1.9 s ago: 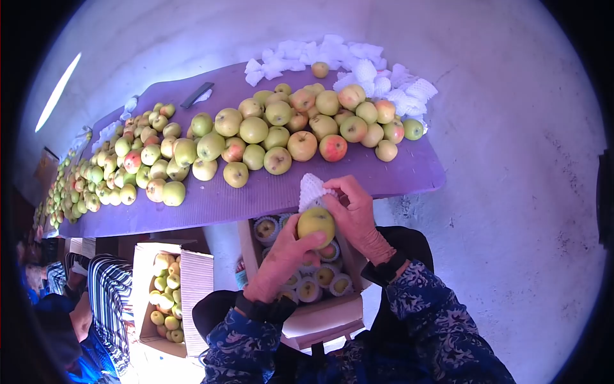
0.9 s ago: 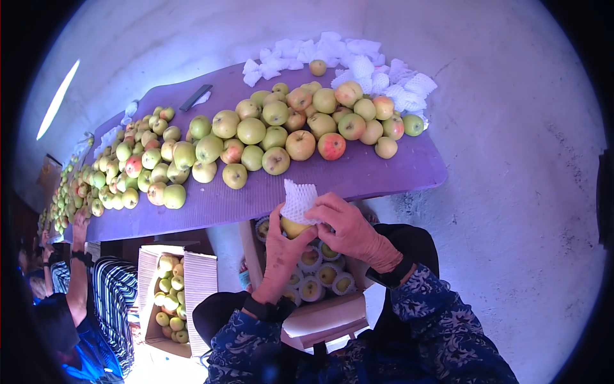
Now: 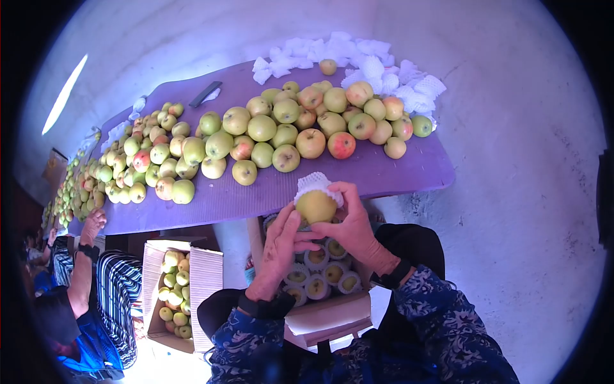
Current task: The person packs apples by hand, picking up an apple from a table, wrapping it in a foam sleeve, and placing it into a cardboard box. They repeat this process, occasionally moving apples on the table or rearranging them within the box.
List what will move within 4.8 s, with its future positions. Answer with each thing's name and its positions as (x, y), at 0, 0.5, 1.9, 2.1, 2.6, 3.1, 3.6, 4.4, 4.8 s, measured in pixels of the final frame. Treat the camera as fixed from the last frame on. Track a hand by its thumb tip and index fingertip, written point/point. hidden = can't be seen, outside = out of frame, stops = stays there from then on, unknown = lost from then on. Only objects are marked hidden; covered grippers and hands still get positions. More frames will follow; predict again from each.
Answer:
yellow-green apple: (316, 207) (314, 207) (313, 229) (309, 229) (304, 230) (302, 236) (311, 227) (312, 229) (303, 241)
white foam sleeve: (317, 188) (314, 192) (309, 220) (306, 218) (306, 226) (304, 233) (313, 226) (312, 228) (303, 240)
left hand: (303, 216)/(303, 204) (302, 219)/(300, 209) (311, 239)/(298, 211) (313, 235)/(302, 210) (307, 224)/(302, 214) (310, 232)/(291, 218) (292, 215)/(302, 215) (291, 220)/(287, 216) (285, 245)/(283, 231)
right hand: (314, 226)/(328, 190) (321, 217)/(325, 184) (316, 252)/(311, 206) (318, 251)/(309, 204) (323, 224)/(315, 213) (319, 223)/(314, 220) (314, 240)/(316, 205) (312, 229)/(311, 210) (299, 246)/(305, 222)

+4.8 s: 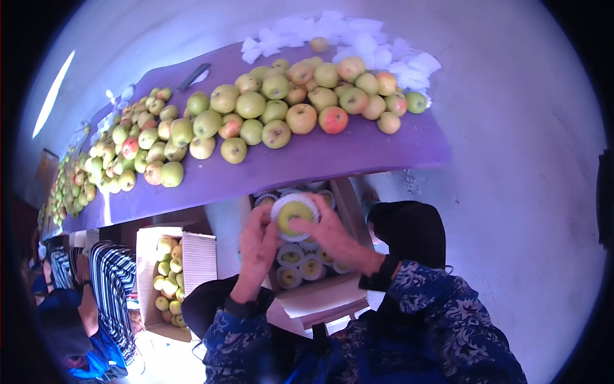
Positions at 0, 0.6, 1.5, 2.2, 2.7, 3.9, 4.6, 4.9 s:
yellow-green apple: (295, 218) (310, 275) (319, 200) (318, 196) stops
white foam sleeve: (295, 217) (310, 274) (319, 200) (318, 197) stops
left hand: (276, 223)/(275, 208) (289, 276)/(292, 260) (309, 285)/(305, 267) (315, 280)/(312, 268) (318, 279)/(312, 267) (318, 263)/(313, 249) (325, 258)/(320, 247) (324, 260)/(319, 248)
right hand: (291, 223)/(297, 198) (307, 277)/(315, 256) (316, 198)/(323, 195) (315, 202)/(320, 197) (318, 191)/(322, 195) (313, 228)/(312, 221) (333, 137)/(324, 112) (330, 129)/(321, 110)

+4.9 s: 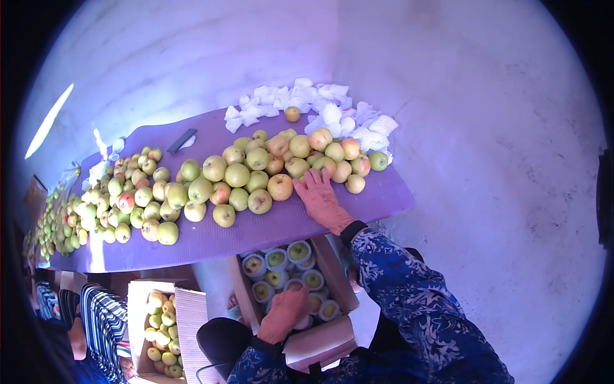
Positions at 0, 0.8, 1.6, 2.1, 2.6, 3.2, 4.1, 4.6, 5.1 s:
red and yellow apple: (308, 186) (322, 204) (297, 258) (295, 260) (296, 263) (303, 264) (302, 270) (306, 278) (301, 278)
white foam sleeve: (384, 127) (384, 127) (384, 127) (384, 127) (380, 127) (381, 118) (315, 243) (318, 241) (316, 245)
green apple with red blush: (324, 167) (322, 184) stops
left hand: (309, 305)/(304, 296) (308, 284)/(302, 274) (288, 252)/(302, 247) (289, 253)/(301, 251) (289, 254)/(301, 253) (299, 258)/(308, 254) (291, 273)/(300, 254) (302, 283)/(304, 254) (297, 283)/(301, 256)
right hand: (305, 194)/(297, 179) (323, 217)/(320, 188) (318, 272)/(293, 237) (387, 151)/(393, 137) (380, 124)/(386, 121) (394, 120)/(393, 116) (325, 234)/(318, 227) (323, 243)/(316, 228) (321, 245)/(315, 234)

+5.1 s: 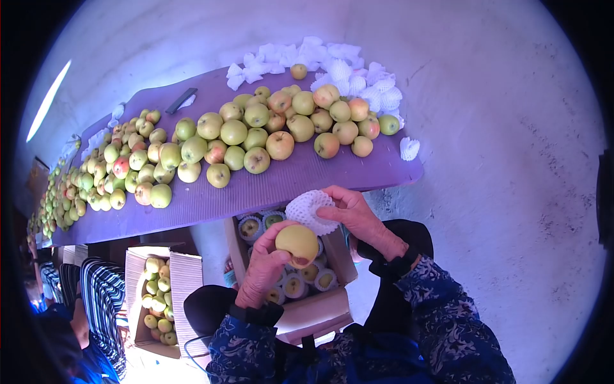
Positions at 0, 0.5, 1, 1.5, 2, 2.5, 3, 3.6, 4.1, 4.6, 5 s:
red and yellow apple: (296, 246) (287, 250) (289, 252) (301, 261) (289, 256) (283, 243) (300, 244) (299, 245) (292, 240) (282, 234) (284, 239)
white foam sleeve: (313, 211) (309, 227) (306, 230) (315, 233) (306, 232) (307, 225) (286, 223) (290, 228) (290, 232) (278, 236) (281, 243)
left hand: (288, 254)/(295, 223) (273, 261)/(292, 227) (277, 261)/(293, 227) (292, 271)/(306, 236) (278, 266)/(291, 230) (277, 250)/(280, 224) (297, 256)/(297, 228) (301, 259)/(293, 229) (294, 250)/(280, 229) (285, 241)/(267, 225) (287, 244)/(275, 233)
right hand: (318, 212)/(313, 199) (318, 229)/(311, 206) (317, 225)/(316, 212) (328, 227)/(321, 218) (314, 225)/(309, 213) (313, 218)/(314, 209) (296, 225)/(296, 215) (304, 228)/(297, 221) (314, 234)/(310, 222) (295, 242)/(301, 230) (292, 256)/(293, 228)

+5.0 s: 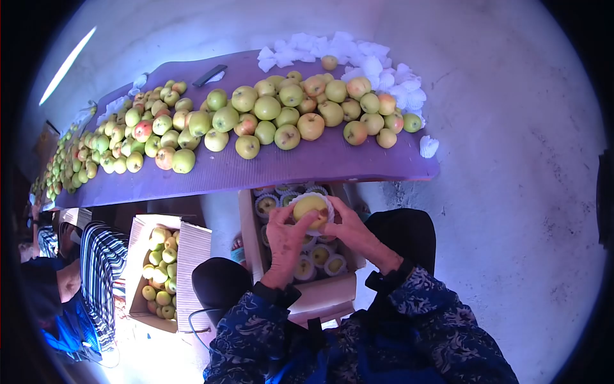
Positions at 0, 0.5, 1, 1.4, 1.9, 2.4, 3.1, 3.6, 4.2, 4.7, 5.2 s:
red and yellow apple: (311, 212) (327, 214) (327, 229) (328, 236) (325, 253) (331, 260) (318, 236) (273, 230) (268, 227) stops
white foam sleeve: (313, 211) (327, 215) (327, 229) (328, 237) (325, 253) (331, 261) (317, 237) (272, 230) (267, 226) stops
left hand: (314, 216)/(302, 206) (305, 213)/(307, 211) (312, 221)/(312, 214) (311, 220)/(309, 217) (302, 216)/(301, 210) (251, 197)/(256, 192) (215, 200)/(218, 194) (204, 211)/(206, 202) (213, 208)/(217, 201) (223, 205)/(227, 198) (224, 205)/(228, 198)
right hand: (318, 228)/(319, 203) (327, 217)/(328, 200) (328, 236)/(321, 211) (328, 242)/(318, 220) (324, 261)/(323, 242) (329, 262)/(329, 252) (317, 236)/(317, 234) (275, 230)/(276, 229) (267, 228)/(276, 222) stops

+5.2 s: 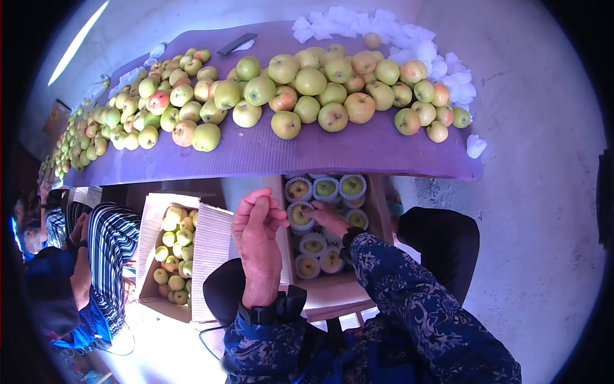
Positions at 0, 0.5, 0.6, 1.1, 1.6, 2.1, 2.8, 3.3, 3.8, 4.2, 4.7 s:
white foam sleeve: (476, 146) (476, 146) (476, 146) (476, 146) (478, 145) (426, 189) (372, 222) (370, 224) (364, 218) stops
left hand: (261, 199)/(266, 190) (260, 199)/(264, 191) (263, 196)/(268, 189) (339, 195)/(347, 195) (364, 211)/(368, 212) (387, 221)/(382, 198) (366, 217)/(357, 214) (365, 219)/(358, 214) (349, 220)/(351, 205) (358, 227)/(362, 204) (353, 225)/(356, 196)
right hand: (301, 213)/(305, 207) (304, 211)/(313, 204) (306, 216)/(314, 208) (389, 210)/(390, 197) (470, 166)/(468, 149) (455, 187)/(443, 178) (376, 233)/(381, 195) (371, 231)/(369, 200) (369, 223)/(378, 191) (364, 223)/(372, 196) (380, 220)/(384, 197)

